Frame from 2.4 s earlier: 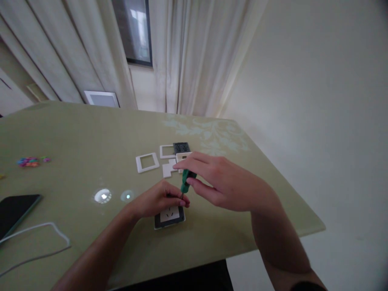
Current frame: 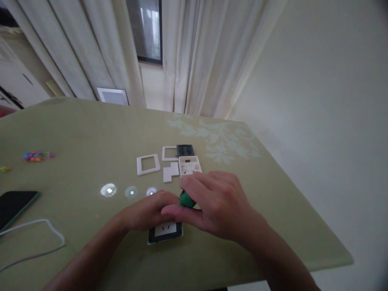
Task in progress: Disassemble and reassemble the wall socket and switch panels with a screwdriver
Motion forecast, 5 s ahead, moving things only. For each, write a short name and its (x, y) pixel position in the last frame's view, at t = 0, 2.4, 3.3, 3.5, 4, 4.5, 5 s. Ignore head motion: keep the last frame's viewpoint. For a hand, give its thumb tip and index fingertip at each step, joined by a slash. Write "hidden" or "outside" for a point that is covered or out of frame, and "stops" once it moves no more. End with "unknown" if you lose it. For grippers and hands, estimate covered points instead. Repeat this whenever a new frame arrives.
right hand: (175, 214)/(185, 197) (173, 214)/(184, 199) (176, 219)/(170, 191) (180, 220)/(169, 200) (180, 215)/(162, 195) (178, 211)/(164, 195) (175, 209)/(170, 194)

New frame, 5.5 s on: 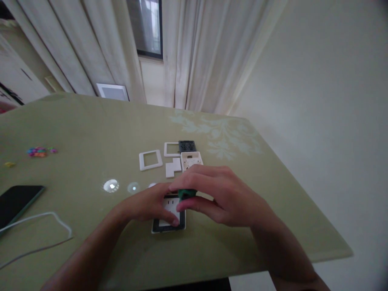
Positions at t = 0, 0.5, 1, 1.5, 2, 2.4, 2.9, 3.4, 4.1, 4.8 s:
green-handled screwdriver: (186, 195) (185, 195) (185, 192) (194, 190) (189, 184) (229, 181) (218, 217) (220, 218) (222, 220) (217, 217)
wall socket with white box: (169, 213) (170, 210) (170, 210) (170, 211) (170, 211) (176, 209) (176, 200) (174, 200) (175, 207) (175, 201)
left hand: (179, 224)/(185, 202) (181, 219)/(182, 200) (180, 218)/(183, 198) (180, 218)/(185, 195) (181, 217)/(185, 196) (184, 215)/(190, 196) (184, 193)/(188, 181) (181, 186)/(181, 176) (182, 192)/(185, 187) (181, 183)/(183, 179)
right hand: (180, 210)/(169, 195) (184, 200)/(163, 184) (187, 196)/(164, 182) (190, 198)/(168, 175) (181, 196)/(175, 172) (235, 145)/(232, 156) (188, 207)/(187, 196) (193, 198)/(193, 199) (192, 203)/(194, 204) (192, 194)/(193, 200)

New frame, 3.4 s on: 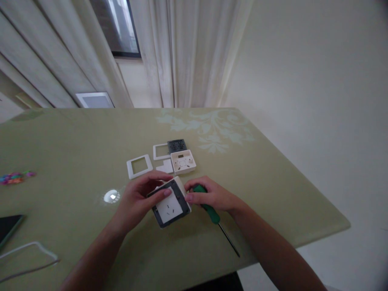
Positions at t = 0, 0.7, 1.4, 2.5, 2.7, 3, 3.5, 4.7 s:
green-handled screwdriver: (214, 216) (216, 218) (211, 215) (207, 217) (207, 217) (207, 211) (208, 209) (214, 182)
wall socket with white box: (169, 203) (171, 211) (170, 204) (178, 200) (178, 201) (171, 192) (177, 190) (168, 194)
left hand: (170, 189)/(169, 179) (171, 196)/(173, 190) (170, 187)/(172, 182) (169, 182)/(179, 172) (170, 183)/(181, 175) (170, 179)/(171, 170) (168, 174)/(172, 175) (143, 173)/(131, 164)
right hand: (183, 200)/(185, 201) (182, 206)/(187, 205) (182, 195)/(185, 201) (182, 196)/(188, 200) (182, 197)/(189, 201) (180, 190)/(183, 191) (180, 189)/(179, 188) (207, 155)/(204, 160)

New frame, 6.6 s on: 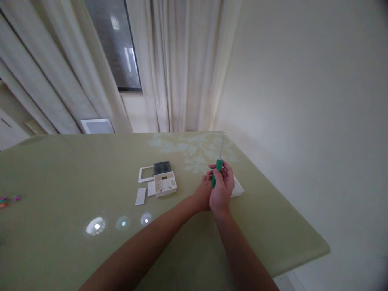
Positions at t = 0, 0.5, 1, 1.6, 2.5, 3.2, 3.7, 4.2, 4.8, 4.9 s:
green-handled screwdriver: (219, 164) (199, 172) (192, 175) (191, 177) (171, 192) (165, 200) (166, 198) (167, 197) (178, 185) (181, 183)
wall socket with white box: (215, 198) (230, 186) stops
white socket cover frame: (215, 195) (230, 184) stops
white switch back box: (166, 184) (164, 209) (146, 226) (146, 226) (146, 226) (153, 221) (149, 235) (156, 225) (131, 231) (131, 231)
dark grey switch module: (162, 168) (162, 168) (162, 168) (163, 169) (150, 222) (148, 228) stops
right hand: (215, 168)/(219, 162) (198, 173)/(199, 171) (191, 176)/(191, 175) (189, 177)/(189, 176) (165, 197)/(170, 195) (158, 209)/(163, 201) (161, 204)/(165, 201) (161, 203)/(165, 200) (173, 188)/(177, 186) (176, 185)/(179, 184)

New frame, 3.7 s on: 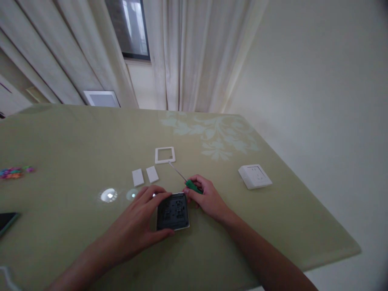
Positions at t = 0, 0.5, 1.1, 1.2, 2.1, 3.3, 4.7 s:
green-handled screwdriver: (189, 184) (189, 183) (201, 170) (204, 169) (203, 171) (197, 186) (198, 186)
white switch back box: (182, 226) (187, 215) (159, 217) (159, 217) (159, 217) (184, 211) (183, 209)
left hand: (167, 225)/(172, 196) (168, 226)/(171, 197) (167, 153)/(168, 155) (169, 154)/(169, 154) (155, 198)/(159, 200) (158, 211)/(157, 216) (157, 208)/(163, 211)
right hand: (184, 189)/(186, 186) (184, 189)/(186, 185) (197, 174)/(198, 171) (200, 171)/(201, 169) (197, 173)/(199, 171) (183, 205)/(194, 195) (184, 202)/(193, 197)

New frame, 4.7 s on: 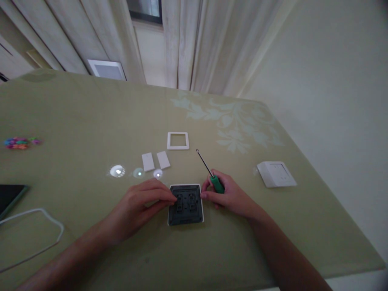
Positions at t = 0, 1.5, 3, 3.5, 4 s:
green-handled screwdriver: (214, 179) (215, 179) (228, 168) (197, 172) (191, 170)
white switch back box: (201, 207) (201, 207) (200, 211) (200, 215) (200, 214)
left hand: (169, 199)/(176, 202) (171, 205)/(177, 207) (177, 220)/(184, 184) stops
right hand: (198, 196)/(207, 190) (199, 196)/(208, 189) (235, 165)/(243, 153) (177, 168)/(183, 162) (172, 170)/(177, 164)

